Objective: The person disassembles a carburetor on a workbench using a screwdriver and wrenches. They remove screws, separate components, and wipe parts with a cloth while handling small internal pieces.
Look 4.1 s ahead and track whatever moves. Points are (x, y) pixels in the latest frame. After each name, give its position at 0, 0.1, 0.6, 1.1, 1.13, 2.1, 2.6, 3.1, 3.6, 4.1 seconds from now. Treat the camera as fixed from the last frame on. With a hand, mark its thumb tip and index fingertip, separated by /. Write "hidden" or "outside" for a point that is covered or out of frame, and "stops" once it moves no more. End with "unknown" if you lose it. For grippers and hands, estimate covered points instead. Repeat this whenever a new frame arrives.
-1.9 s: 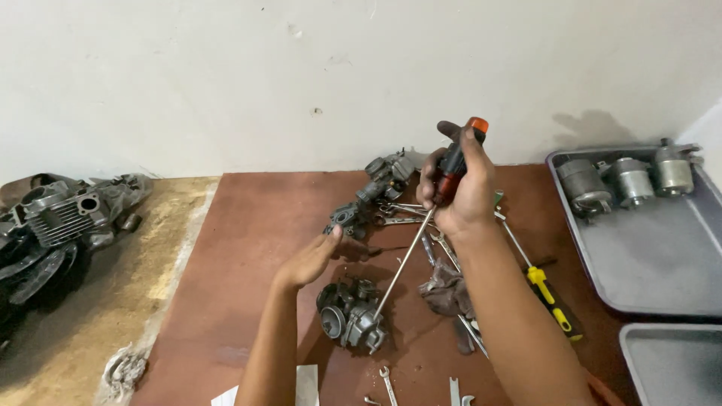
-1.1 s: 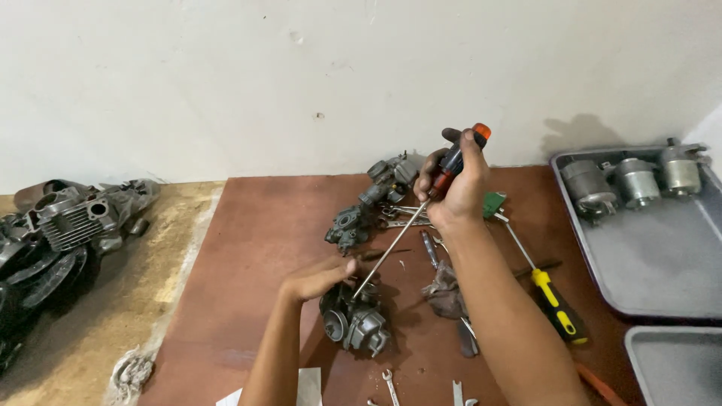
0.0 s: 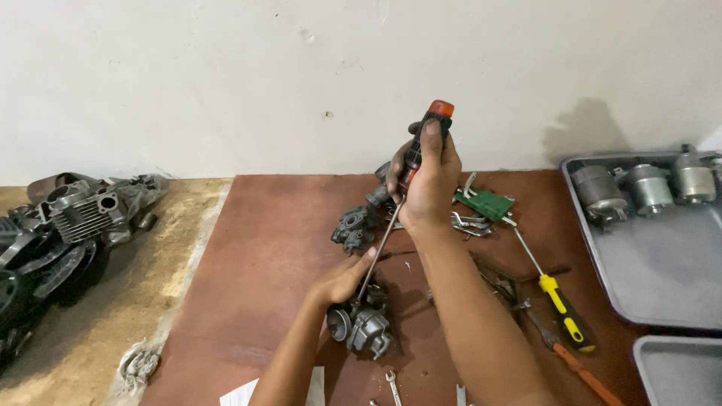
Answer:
left hand: (372, 253)/(372, 267) (372, 252)/(371, 280) (370, 254)/(370, 286) (368, 254)/(364, 289) (368, 254)/(364, 290) (370, 255)/(368, 287) (369, 254)/(371, 283) (371, 254)/(375, 282) (370, 255)/(372, 275) (370, 247)/(377, 261)
right hand: (437, 127)/(416, 132) (444, 130)/(422, 135) (450, 126)/(416, 123) (465, 132)/(405, 138) (464, 129)/(404, 145) (401, 187)/(402, 190) (408, 200)/(395, 204) (405, 200)/(395, 201) (406, 202)/(387, 208) (402, 205)/(395, 207)

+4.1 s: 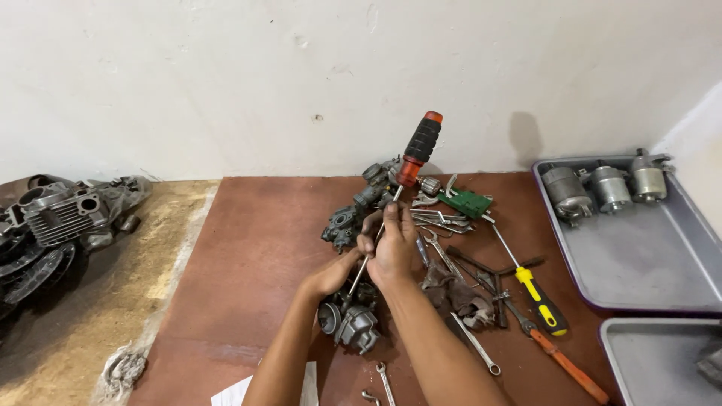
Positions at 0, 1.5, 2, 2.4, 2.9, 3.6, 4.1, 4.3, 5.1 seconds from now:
black and orange screwdriver: (398, 193) (415, 180) (399, 232) (403, 242) stops
left hand: (362, 245)/(368, 259) (367, 242)/(367, 253) (369, 238)/(377, 252) (344, 230)/(379, 247) (343, 231)/(377, 251) (348, 233)/(381, 253) stops
right hand: (394, 203)/(386, 206) (417, 191)/(406, 196) (411, 249)/(411, 245) (418, 261)/(419, 259) (402, 258)/(403, 253) (347, 297)/(348, 294) (348, 301)/(351, 295) (348, 298)/(348, 294) (350, 295)/(350, 293)

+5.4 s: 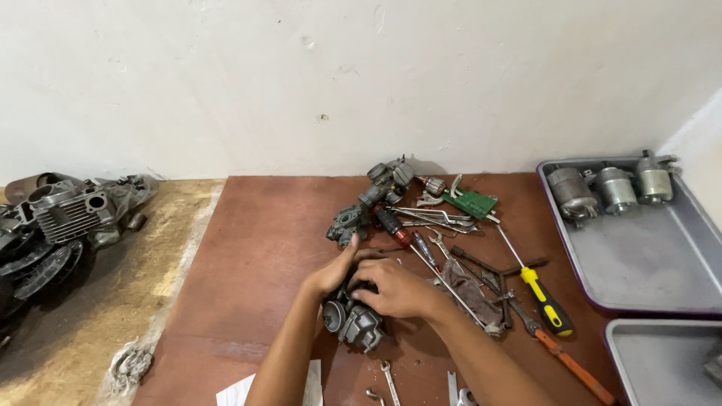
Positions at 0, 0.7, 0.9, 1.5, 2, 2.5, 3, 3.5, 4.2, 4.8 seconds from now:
grey carburetor with round intake: (353, 318) (353, 319) (352, 319) (354, 318) (355, 314) (355, 313) (358, 312) (356, 316) (363, 313) (384, 313)
small metal bracket: hidden hidden hidden hidden hidden hidden hidden hidden (375, 274) (391, 280)
left hand: (359, 234)/(385, 252) (361, 233)/(384, 253) (365, 233)/(385, 253) (359, 232)/(384, 253) (353, 233)/(381, 254) (347, 232)/(375, 251) (353, 231)/(376, 241) (344, 228)/(379, 240) (336, 225)/(379, 243) (385, 290)/(392, 261)
right hand: (352, 295)/(356, 292) (359, 294)/(354, 291) (362, 289)/(354, 281) (363, 300)/(360, 295) (360, 291)/(362, 290) (362, 288)/(362, 286) (368, 267)/(361, 272) (348, 277)/(359, 291) (361, 285)/(370, 291) (392, 282)/(392, 288)

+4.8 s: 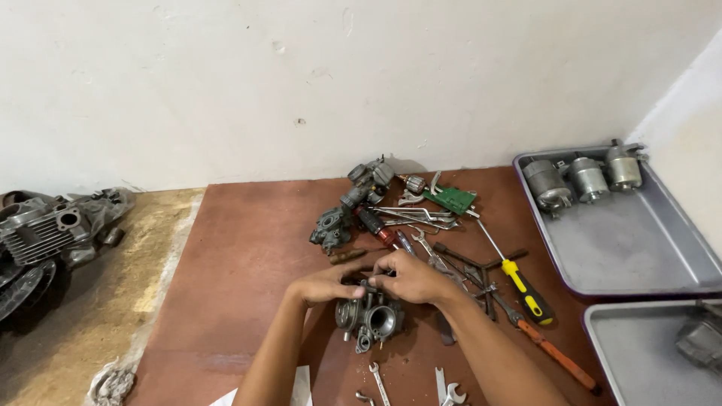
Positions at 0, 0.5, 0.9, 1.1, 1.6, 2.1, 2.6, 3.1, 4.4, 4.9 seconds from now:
small metal bracket: (373, 281) (373, 276) (379, 274) (378, 276) (380, 274) (380, 268) (378, 269) (370, 255) (357, 262) (358, 262)
left hand: (368, 291)/(375, 263) (347, 252)/(364, 265) (346, 250)/(361, 264) (342, 250)/(360, 267) (338, 243)/(363, 262) (342, 235)/(372, 244) (345, 240)/(371, 244) (375, 275)/(375, 263) (356, 236)/(358, 262) (356, 237)/(358, 263)
right hand: (375, 284)/(375, 289) (379, 269)/(375, 275) (383, 261)/(381, 267) (384, 263)/(381, 267) (387, 261)/(384, 265) (388, 256)/(384, 259) (382, 260)/(380, 263) (376, 260)/(376, 257) (410, 287)/(403, 279) (430, 295)/(429, 286)

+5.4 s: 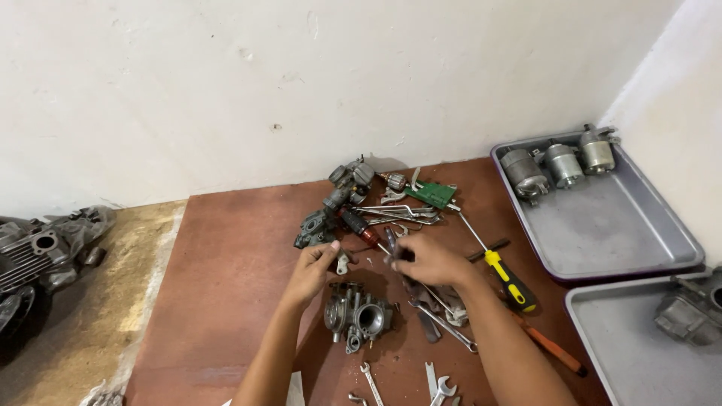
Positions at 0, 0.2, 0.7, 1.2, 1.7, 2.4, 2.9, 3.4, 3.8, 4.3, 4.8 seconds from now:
small metal bracket: (343, 263) (343, 263) (348, 265) (355, 270) (362, 263) (360, 260) (360, 261) (361, 267) stops
dirty brown cloth rag: (413, 282) (408, 281) (383, 285) (383, 289) (385, 285) (388, 293) (389, 294) (389, 293) (388, 291) (390, 294) (384, 289)
left hand: (337, 241)/(343, 261) (333, 245)/(343, 260) (343, 246)/(352, 263) (342, 235)/(360, 271) (343, 247)/(353, 278) (373, 275)/(363, 277) (375, 280)/(361, 283) (374, 284)/(357, 289) stops
right hand: (396, 270)/(394, 264) (386, 257)/(386, 249) (354, 273)/(355, 250) (356, 256)/(356, 252) (365, 241)/(363, 251) (354, 260)/(357, 249) (355, 260)/(356, 249) (356, 255)/(358, 250) (361, 254)/(358, 250) (356, 271)/(358, 254) (359, 251)/(364, 255)

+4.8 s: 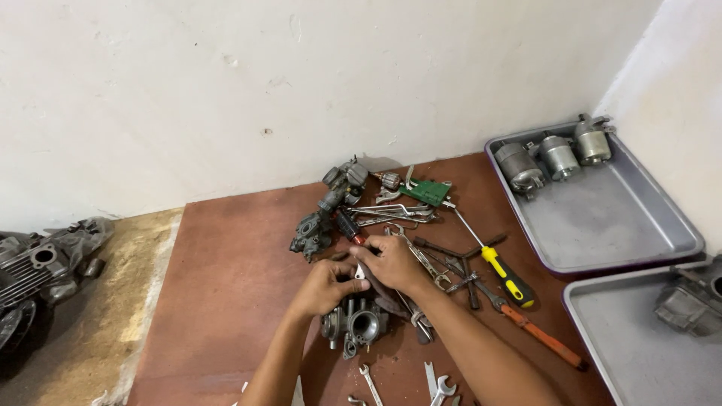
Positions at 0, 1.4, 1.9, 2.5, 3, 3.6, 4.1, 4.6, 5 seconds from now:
small metal bracket: (360, 272) (355, 260) (357, 259) (356, 262) (356, 270) (355, 258) (351, 251) (342, 250) hidden
dirty brown cloth rag: (381, 290) (388, 294) (382, 285) (380, 287) (378, 286) (379, 290) (379, 282) (375, 274) (374, 276)
left hand: (372, 288)/(352, 293) (370, 278)/(354, 289) (369, 276)/(352, 286) (365, 274)/(353, 289) (365, 281)/(355, 288) (366, 285)/(353, 289) (351, 255)/(348, 281) (343, 245)/(354, 274) (340, 250)/(345, 279)
right hand: (355, 253)/(360, 257) (360, 270)/(352, 255) (376, 260)/(358, 244) (355, 262)/(352, 250) (353, 251)/(358, 257) (349, 271)/(346, 252) (367, 249)/(358, 238) (370, 244)/(379, 233) (358, 260)/(352, 239)

